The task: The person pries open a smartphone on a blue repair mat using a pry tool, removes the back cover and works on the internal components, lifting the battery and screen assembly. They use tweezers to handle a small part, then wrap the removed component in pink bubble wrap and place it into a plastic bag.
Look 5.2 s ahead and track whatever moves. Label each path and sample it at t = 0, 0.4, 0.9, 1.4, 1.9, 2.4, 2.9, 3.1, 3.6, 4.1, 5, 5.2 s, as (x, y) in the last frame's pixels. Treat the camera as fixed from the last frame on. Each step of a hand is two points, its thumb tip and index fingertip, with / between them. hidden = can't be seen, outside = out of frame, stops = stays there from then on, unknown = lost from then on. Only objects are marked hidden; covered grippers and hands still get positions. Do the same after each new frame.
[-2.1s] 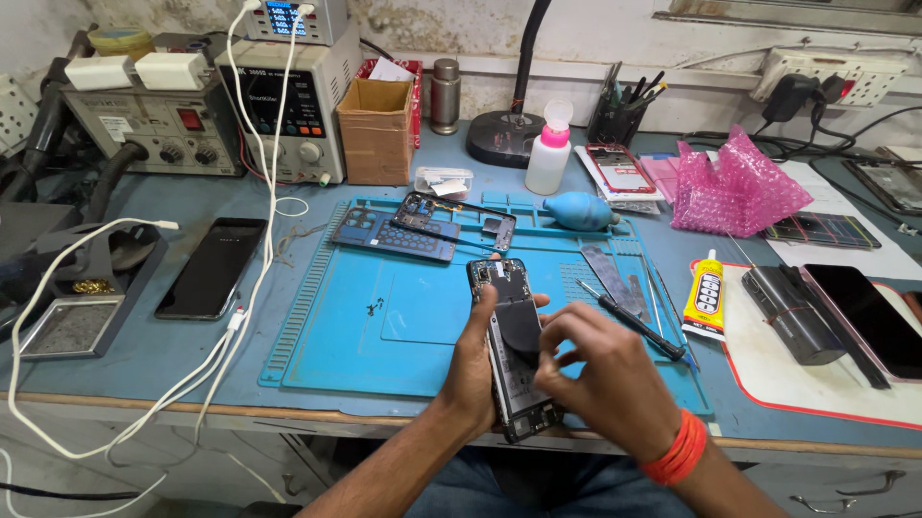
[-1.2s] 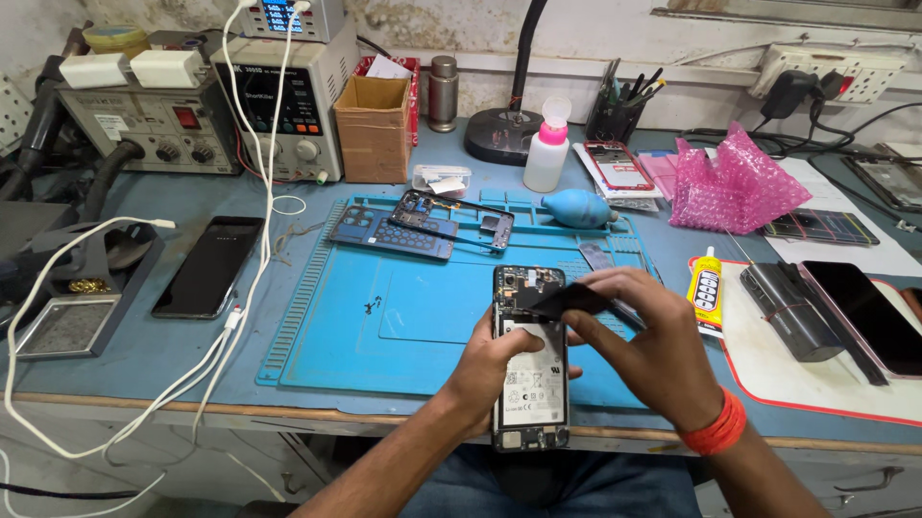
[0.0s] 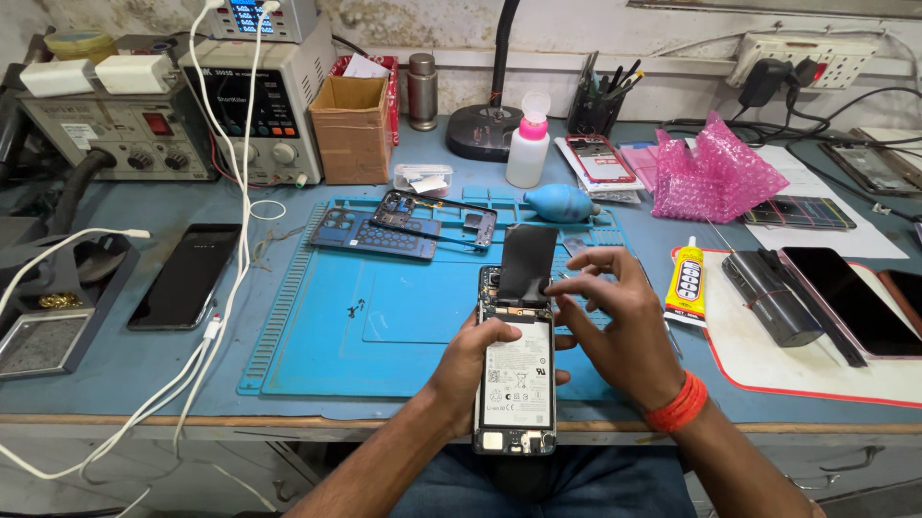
left hand: (517, 330)/(552, 308) (512, 323)/(546, 302) (493, 292)/(550, 307) (467, 282)/(559, 299) (453, 279)/(549, 296) (463, 281)/(546, 295) (458, 282)/(513, 259) (478, 278)/(553, 294) (499, 293)/(549, 318) (485, 279)/(549, 310) (471, 279)/(556, 309) (470, 279)/(549, 317)
right hand: (562, 304)/(554, 289) (566, 315)/(547, 305) (554, 323)/(551, 313) (553, 318)/(553, 309) (548, 323)/(535, 281) (546, 325)/(534, 303) (547, 326)/(531, 302) (545, 325)/(535, 305) (545, 323)/(535, 304) (546, 326)/(537, 308) (541, 320)/(541, 314) (539, 320)/(541, 313)

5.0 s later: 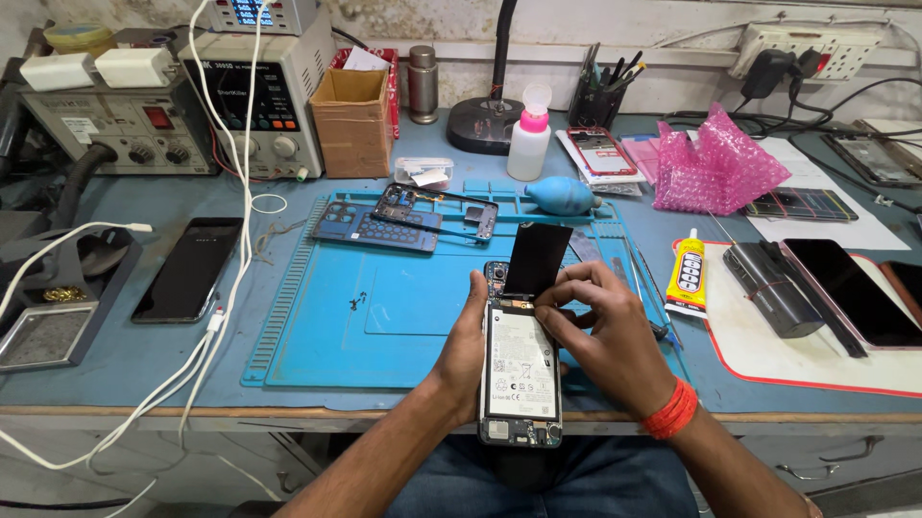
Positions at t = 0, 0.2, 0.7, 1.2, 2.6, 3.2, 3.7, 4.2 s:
phone motherboard with black film flap: (532, 269) (531, 269) (519, 272) (521, 271) (519, 268) (516, 277) (505, 268) (523, 290)
left hand: (472, 272)/(557, 302) (472, 272)/(550, 310) (458, 273)/(548, 305) (454, 276)/(544, 296) (497, 291)/(537, 305) (506, 297)/(537, 291) (510, 293)/(523, 284) (533, 306)/(551, 291)
right hand: (542, 312)/(542, 306) (540, 312)/(542, 305) (532, 323)/(531, 310) (526, 314)/(527, 296) (512, 320)/(513, 290) (528, 326)/(523, 301) (539, 332)/(530, 298) (628, 281)/(645, 268)

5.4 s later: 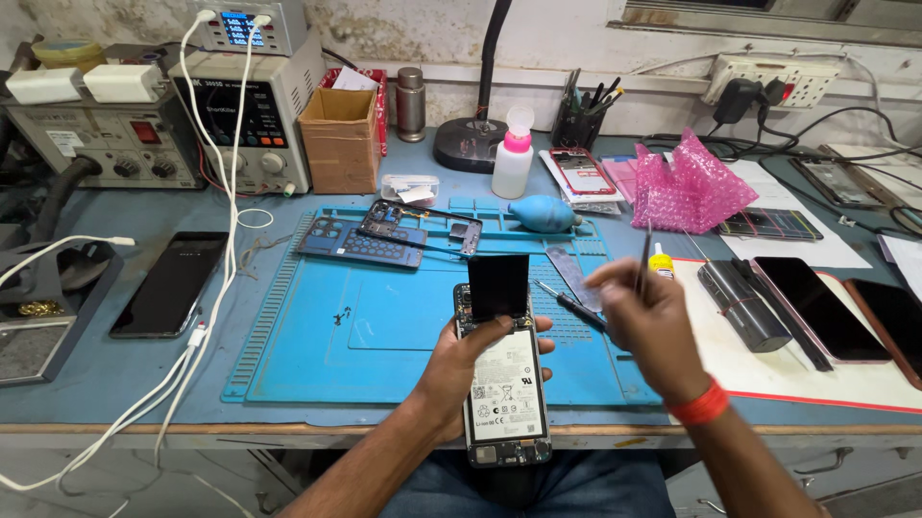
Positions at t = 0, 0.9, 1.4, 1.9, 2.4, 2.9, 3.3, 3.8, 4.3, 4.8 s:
opened smartphone body with battery: (503, 376) (503, 375) (493, 361) (478, 353) (478, 354) stops
phone motherboard with black film flap: (497, 292) (503, 301) (508, 309) (488, 303) stops
metal tweezers: (644, 266) (570, 341) (626, 301) (647, 291) (610, 285) (605, 297) (601, 284) (597, 284) (594, 285) (586, 289)
left hand: (507, 315)/(530, 313) (506, 319)/(518, 313) (506, 310)/(513, 268) (491, 302)/(507, 275) (484, 296)/(501, 261) (487, 296)/(503, 265) (481, 301)/(515, 290) (478, 298)/(513, 294) (469, 289)/(508, 277) (478, 294)/(507, 274)
right hand: (595, 299)/(585, 277) (531, 343)/(530, 325) (609, 292)/(574, 303) (665, 264)/(607, 289) (589, 291)/(604, 277) (579, 309)/(609, 289) (584, 290)/(598, 279) (578, 291)/(591, 281) (576, 289)/(588, 283) (576, 290)/(584, 287)

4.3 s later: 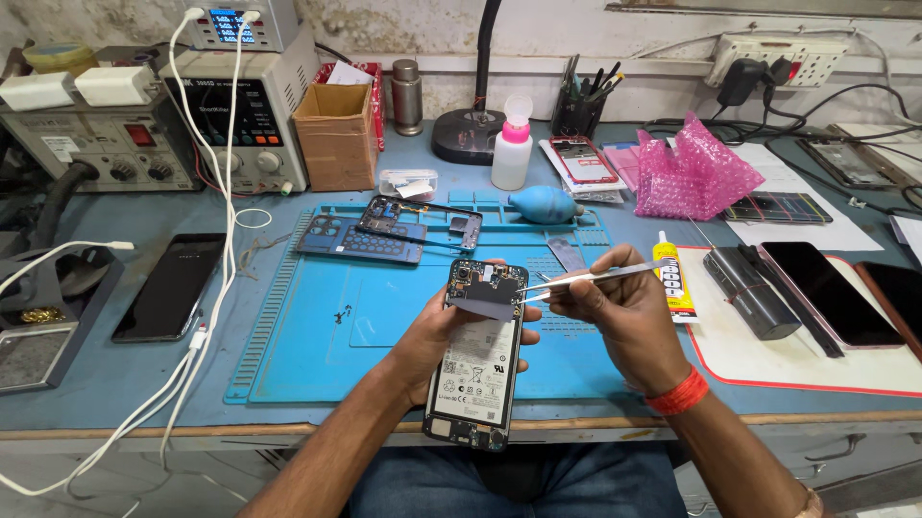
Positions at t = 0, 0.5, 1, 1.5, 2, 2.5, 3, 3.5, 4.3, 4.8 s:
metal tweezers: (596, 276) (589, 280) (580, 282) (604, 283) (593, 282) (583, 286) (582, 289) (600, 275) (591, 318) (599, 295)
left hand: (469, 284)/(510, 270) (479, 288)/(509, 266) (475, 286)/(509, 267) (481, 285)/(511, 267) (485, 291)/(508, 265) (472, 285)/(507, 263) (481, 289)/(513, 268) (482, 286)/(507, 272) (488, 290)/(504, 287) (489, 305)/(504, 289)
right hand: (579, 280)/(592, 273) (579, 281)/(587, 277) (578, 284)/(585, 277) (580, 292)/(600, 276) (583, 286)/(592, 277) (581, 289)/(586, 282) (577, 292)/(576, 286) (595, 276)/(599, 271) (551, 320)/(558, 304) (567, 298)/(563, 289)

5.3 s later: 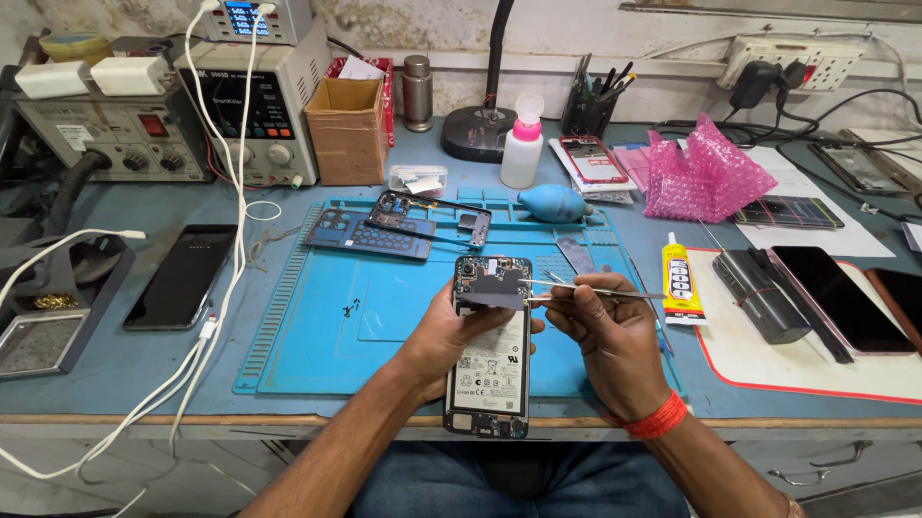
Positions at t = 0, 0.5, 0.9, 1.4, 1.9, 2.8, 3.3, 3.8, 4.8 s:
phone motherboard with black film flap: (493, 285) (499, 290) (499, 286) (499, 286) (508, 291) (513, 244) (541, 220) (545, 221) (550, 221)
metal tweezers: (595, 292) (594, 290) (594, 290) (659, 257) (563, 287) (555, 236) (581, 241) (586, 241) (590, 243)
left hand: (511, 304)/(512, 284) (496, 300)/(518, 273) (506, 302)/(515, 275) (511, 306)/(514, 283) (514, 317)/(516, 288) (503, 326)/(520, 291) (504, 325)/(520, 294) (505, 325)/(521, 294) (480, 304)/(472, 268)
right hand: (589, 294)/(580, 283) (587, 293)/(576, 283) (588, 291)/(574, 283) (656, 265)/(619, 275) (537, 310)/(535, 287) (533, 246)/(549, 250) (557, 230)/(559, 242) (562, 230)/(565, 244) (566, 229)/(570, 243)

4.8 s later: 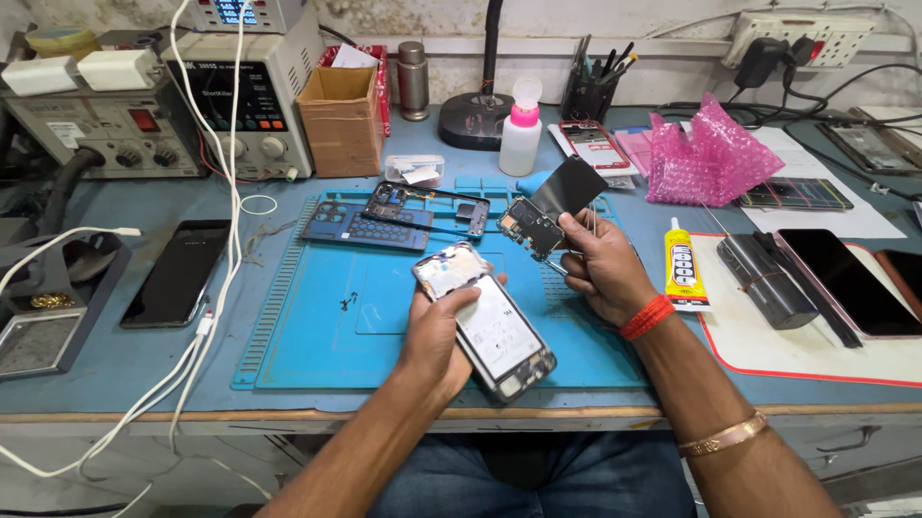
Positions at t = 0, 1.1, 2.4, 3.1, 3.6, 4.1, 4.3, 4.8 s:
opened smartphone body with battery: (483, 321) (466, 313) (489, 328) stops
phone motherboard with black film flap: (550, 209) (553, 208) (550, 211) (543, 214) (523, 245) (520, 296) (531, 287) (537, 288)
metal tweezers: (591, 230) (591, 229) (588, 230) (588, 226) (573, 258) (579, 246) (599, 250) (608, 242)
left hand: (480, 294)/(472, 259) (367, 250)/(388, 247) (449, 369)/(459, 269) (481, 322)/(462, 247) (478, 276)/(481, 259) (472, 295)/(497, 280) (472, 273)/(470, 225) (485, 268)/(492, 249)
right hand: (566, 216)/(570, 231) (568, 215)/(570, 231) (566, 216)/(570, 232) (556, 222)/(562, 234) (535, 260)/(531, 253) (543, 268)/(523, 282) (553, 270)/(541, 274) (564, 267)/(555, 277)

